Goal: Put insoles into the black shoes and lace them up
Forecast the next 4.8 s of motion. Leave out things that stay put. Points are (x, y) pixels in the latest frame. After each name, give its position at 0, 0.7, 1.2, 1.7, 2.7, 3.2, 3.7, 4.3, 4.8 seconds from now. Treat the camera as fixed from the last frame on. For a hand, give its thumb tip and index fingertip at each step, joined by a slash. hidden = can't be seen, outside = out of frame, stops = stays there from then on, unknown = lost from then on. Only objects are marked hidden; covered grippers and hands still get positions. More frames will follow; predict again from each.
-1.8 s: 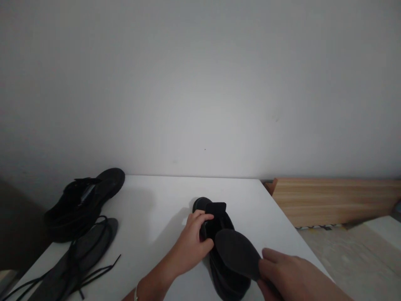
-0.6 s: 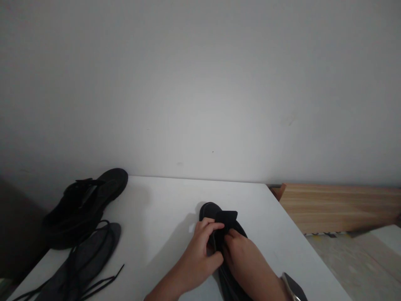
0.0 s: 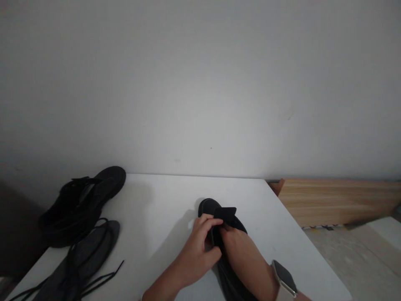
black shoe: (224, 249) (229, 255) (233, 250) (232, 245) (229, 242) (228, 240) (228, 239) stops
dark gray insole: (219, 241) (232, 264) (236, 257) (233, 254) (229, 243) stops
left hand: (213, 254)/(225, 225) (214, 251)/(225, 225) (215, 246)/(225, 223) stops
right hand: (231, 238)/(217, 232) (229, 247)/(218, 237) (253, 274)/(249, 279) (261, 277)/(247, 282) (238, 276)/(232, 278) (237, 287)/(230, 275) (237, 289)/(231, 279) (237, 286)/(235, 282) (232, 283)/(229, 270)

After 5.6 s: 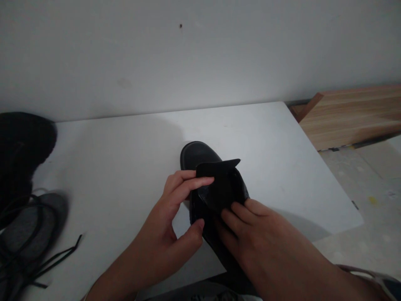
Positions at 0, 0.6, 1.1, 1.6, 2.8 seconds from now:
black shoe: (217, 203) (219, 202) (212, 212) (215, 213) (219, 223)
left hand: (198, 217)/(212, 184) (216, 219)/(226, 193) (179, 178)/(184, 158) (177, 187)/(191, 157) (179, 189)/(191, 157)
right hand: (219, 251)/(216, 230) (222, 243)/(217, 229) (234, 221)/(221, 224) (236, 208)/(226, 202) (255, 264)/(240, 273)

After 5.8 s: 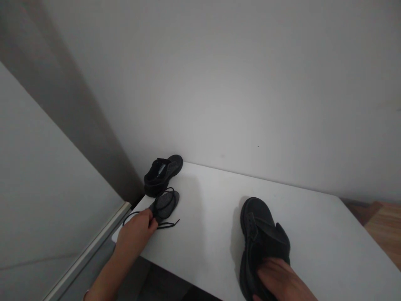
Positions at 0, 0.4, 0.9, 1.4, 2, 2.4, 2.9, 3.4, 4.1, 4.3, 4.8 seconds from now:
black shoelace: (160, 209) (168, 215) (252, 283) (254, 256) (264, 203) (256, 193) (255, 188) (255, 187) (255, 191) stops
left hand: (153, 218)/(152, 224) (157, 197)/(152, 195) outside/(271, 294) (180, 185)/(173, 181) (178, 158)/(170, 160) (210, 172)/(206, 170) (243, 197)/(237, 191) (245, 200)/(238, 197) (241, 206)/(237, 206) (241, 207)/(238, 207) (243, 208)/(241, 208)

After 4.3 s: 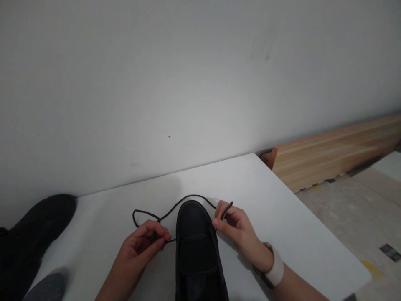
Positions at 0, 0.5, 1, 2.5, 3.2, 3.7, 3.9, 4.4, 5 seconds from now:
black shoe: (199, 258) (199, 258) (211, 247) (210, 253) stops
black shoelace: (179, 201) (176, 203) (167, 207) (170, 209) (171, 210) (150, 232) (150, 236) (156, 228) (157, 229)
left hand: (166, 236)/(164, 237) (167, 240)/(164, 241) (165, 245)/(163, 242) (174, 241)/(180, 240) (181, 245)/(187, 245) (193, 236)/(194, 241) (192, 228)/(198, 230) (206, 240)/(209, 242) (206, 236)/(210, 242)
right hand: (212, 219)/(221, 226) (209, 224)/(217, 232) (210, 224)/(218, 234) (224, 228)/(221, 233) (213, 238)/(214, 229) (211, 239)/(213, 230) (215, 241)/(215, 230) (213, 245)/(215, 233) (216, 247)/(219, 238)

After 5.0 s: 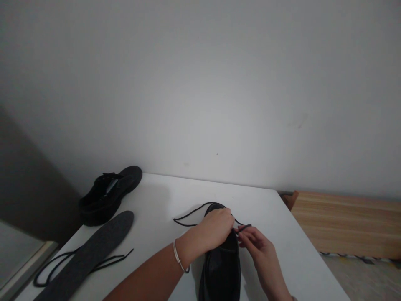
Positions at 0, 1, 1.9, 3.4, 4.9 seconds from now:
black shoe: (221, 258) (221, 258) (219, 241) (229, 246) hidden
black shoelace: (197, 209) (245, 225) (236, 214) (249, 252) hidden
left hand: (230, 227)/(231, 233) (247, 213)/(247, 223) (212, 211)/(210, 210) (218, 221)/(227, 207) unknown
right hand: (238, 233)/(238, 234) (235, 226)/(228, 216) (237, 207)/(228, 215) (327, 202)/(304, 234) unknown

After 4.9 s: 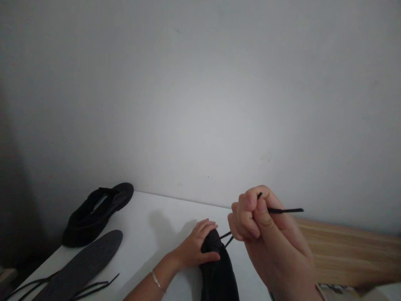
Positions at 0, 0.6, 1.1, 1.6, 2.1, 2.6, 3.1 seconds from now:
black shoelace: (228, 237) (258, 204) (255, 229) (230, 241) (222, 243) (220, 246) (218, 247)
right hand: (255, 194)/(248, 211) (262, 186)/(258, 199) (300, 186)/(298, 194) (307, 233)/(299, 231) (280, 241)/(275, 237) (237, 248)/(237, 258) (231, 248)/(232, 256)

